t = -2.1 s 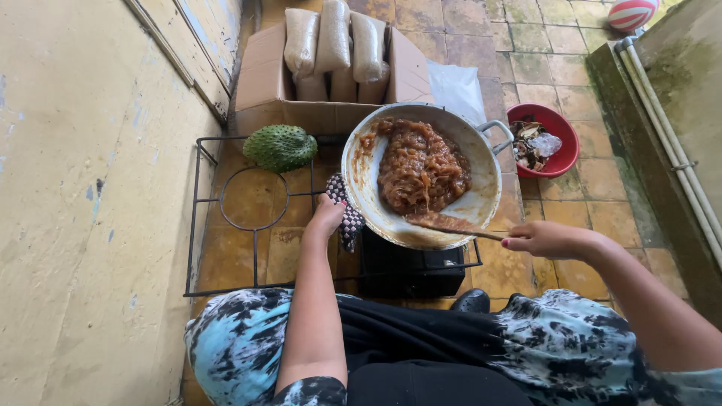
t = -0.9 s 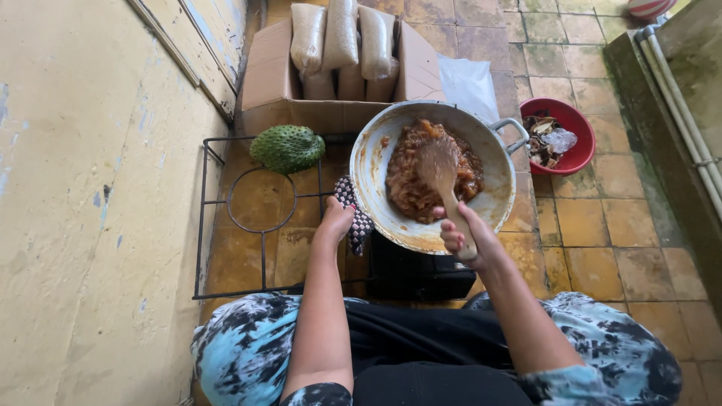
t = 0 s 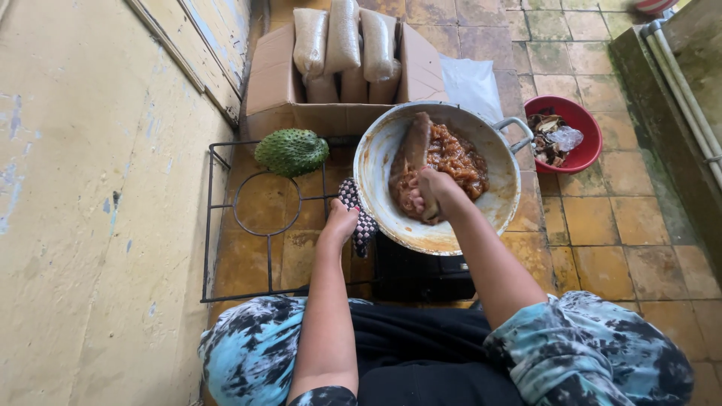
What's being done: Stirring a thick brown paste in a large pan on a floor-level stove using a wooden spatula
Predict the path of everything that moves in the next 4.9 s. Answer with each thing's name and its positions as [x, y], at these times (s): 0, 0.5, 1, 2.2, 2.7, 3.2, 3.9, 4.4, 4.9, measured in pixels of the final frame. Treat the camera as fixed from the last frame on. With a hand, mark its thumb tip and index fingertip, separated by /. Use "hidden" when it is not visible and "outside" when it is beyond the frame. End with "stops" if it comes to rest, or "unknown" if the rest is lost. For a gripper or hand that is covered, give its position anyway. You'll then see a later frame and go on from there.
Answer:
wooden spatula: [421, 161] [443, 215] [394, 187] [402, 209] [452, 184] [543, 165] [438, 210] [454, 180] [472, 194]
right hand: [424, 169]/[415, 182] [475, 240]/[476, 266] [408, 216]/[414, 227] [412, 238]/[423, 252] [464, 190]/[454, 212] [572, 171]/[587, 176] [443, 230]/[454, 232] [465, 186]/[447, 196] [489, 201]/[465, 211]

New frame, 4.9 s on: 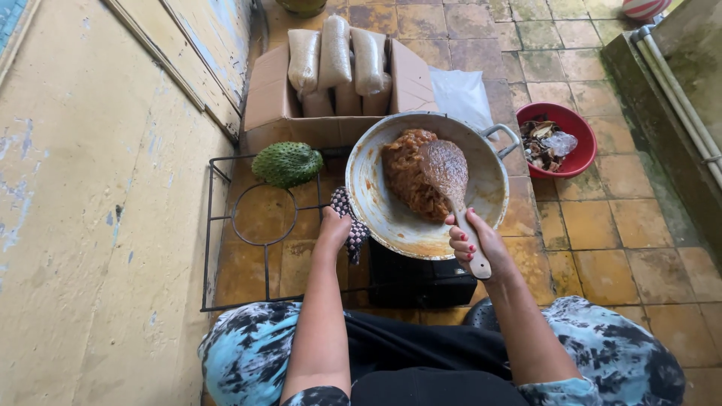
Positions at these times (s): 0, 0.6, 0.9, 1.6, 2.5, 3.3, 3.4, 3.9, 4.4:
wooden spatula: [456, 201] [452, 192] [449, 223] [430, 198] [437, 226] [410, 207] [413, 209] [396, 216] [447, 210]
right hand: [472, 207]/[449, 217] [474, 222]/[473, 218] [501, 242]/[497, 233] [443, 209]/[447, 211] [483, 244]/[474, 242] [439, 229]/[436, 230] [440, 225]/[432, 228] [433, 251]/[419, 237] [478, 241]/[471, 242]

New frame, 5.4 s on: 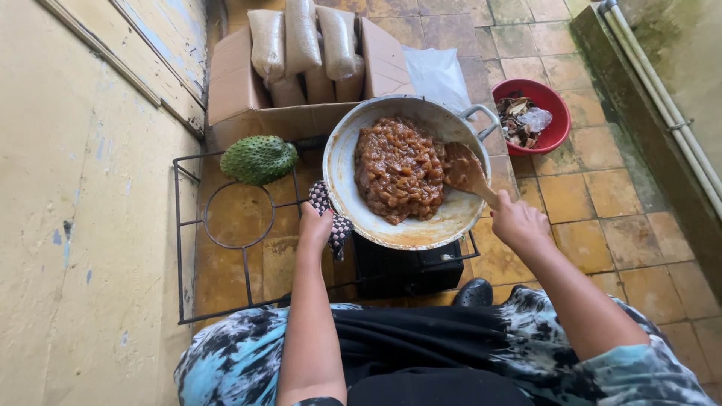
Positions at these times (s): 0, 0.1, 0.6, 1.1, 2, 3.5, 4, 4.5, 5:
wooden spatula: [478, 185] [476, 175] [433, 136] [415, 178] [479, 176] [443, 175] [502, 192] [445, 168] [414, 188]
right hand: [493, 211]/[502, 203] [493, 198]/[501, 187] [466, 153]/[468, 137] [465, 204]/[454, 193] [509, 211]/[507, 203] [512, 181]/[490, 167] [534, 212]/[546, 215] [485, 186]/[486, 181] [454, 204]/[450, 194]

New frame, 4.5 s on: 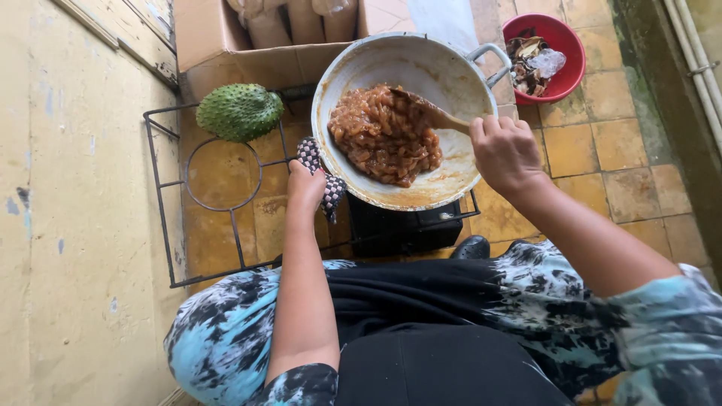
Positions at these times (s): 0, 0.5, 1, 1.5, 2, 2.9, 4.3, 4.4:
wooden spatula: [442, 117] [408, 140] [488, 116] [435, 181] [376, 150] [428, 146] [387, 159] [376, 147]
right hand: [484, 138]/[485, 131] [450, 157]/[446, 145] [533, 126]/[537, 119] [458, 201]/[469, 193] [385, 159]/[381, 177] [454, 161]/[427, 178] [397, 177]/[408, 181] [384, 165]/[387, 176]

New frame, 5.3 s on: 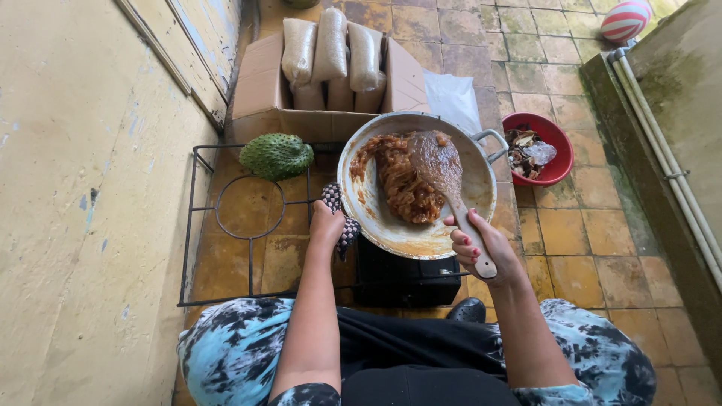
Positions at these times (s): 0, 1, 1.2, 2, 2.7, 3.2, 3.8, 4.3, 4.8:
wooden spatula: [453, 197] [403, 223] [382, 200] [446, 203] [405, 210] [424, 222] [427, 227] [426, 220] [439, 227]
checkered cloth pot holder: [343, 219] [346, 217] [347, 217] [346, 218] [348, 218] [346, 219] [359, 228] [397, 257] [397, 257]
left hand: [338, 213]/[328, 209] [344, 214]/[334, 211] [340, 213]/[331, 210] [343, 212]/[333, 208] [340, 215]/[332, 210] [342, 213]/[331, 209] [358, 171]/[351, 165] outside [344, 196]/[326, 176]
right hand: [474, 208]/[450, 219] [425, 251]/[437, 256] [386, 230]/[401, 236] [474, 232]/[466, 239] [431, 239]/[424, 224] [447, 248]/[443, 237] [456, 261]/[444, 243] [452, 248]/[441, 232] [477, 238]/[465, 243]

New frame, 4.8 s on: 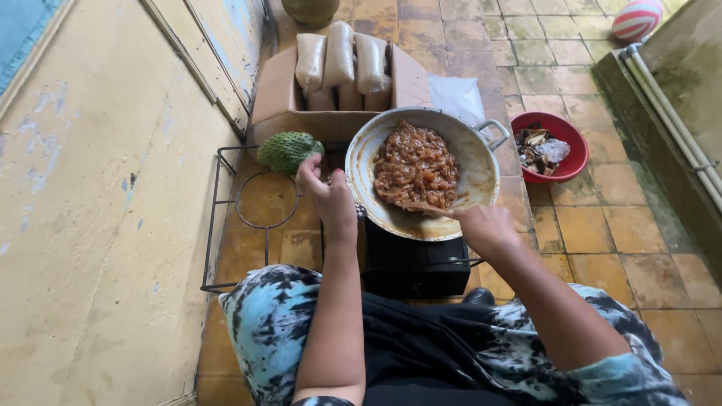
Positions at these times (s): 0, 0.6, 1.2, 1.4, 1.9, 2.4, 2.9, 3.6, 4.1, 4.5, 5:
wooden spatula: [434, 210] [419, 184] [440, 198] [434, 210] [438, 228] [438, 228] [438, 228] [438, 228] [428, 226] [431, 218] [424, 216]
checkered cloth pot holder: [358, 206] [331, 186] [336, 189] [339, 190] [337, 193] [337, 193] [337, 193] [337, 193] [333, 189] [337, 193] [340, 193]
left hand: [338, 174]/[321, 157] [347, 197]/[340, 195] [341, 200]/[334, 195] [343, 200]/[335, 195] [307, 212]/[310, 216] [325, 257]/[313, 252] [321, 254]/[315, 252] [315, 250]/[308, 243] [335, 191]/[321, 187] [342, 197]/[331, 188] [339, 199]/[329, 188]
right hand: [471, 218]/[460, 224] [437, 196]/[441, 205] [470, 212]/[465, 218] [463, 227]/[461, 228] [470, 213]/[476, 209] [491, 241]/[493, 236] [477, 242]/[479, 241] [489, 252]/[486, 251] [453, 272]/[437, 242] [469, 241]/[461, 241] [461, 234]/[453, 236]

